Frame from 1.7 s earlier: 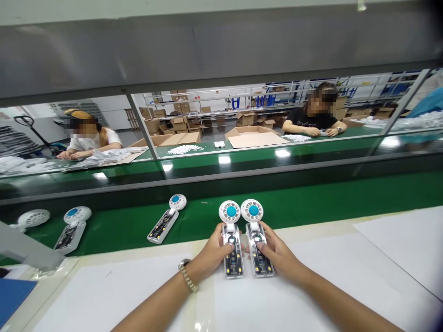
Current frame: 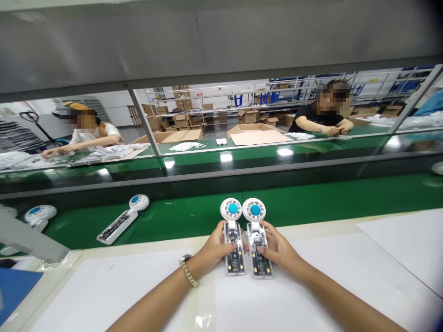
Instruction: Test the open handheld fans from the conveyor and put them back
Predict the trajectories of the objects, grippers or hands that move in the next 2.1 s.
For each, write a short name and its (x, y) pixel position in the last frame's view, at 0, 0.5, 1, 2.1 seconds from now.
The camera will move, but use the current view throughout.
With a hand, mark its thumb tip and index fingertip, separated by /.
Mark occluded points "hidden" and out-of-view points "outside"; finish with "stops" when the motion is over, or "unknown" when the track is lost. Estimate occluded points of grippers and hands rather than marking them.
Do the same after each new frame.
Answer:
white handheld fan with blue hub and clear handle: (233, 237) (221, 244) (196, 207) (171, 209)
white handheld fan with blue hub and clear handle: (258, 237) (268, 245) (243, 197) (217, 199)
left hand: (240, 241)/(237, 228) (222, 212)/(233, 234) (200, 207)/(196, 196) (234, 246)/(245, 235)
right hand: (260, 243)/(255, 223) (268, 210)/(249, 228) (249, 205)/(248, 193) (236, 245)/(230, 252)

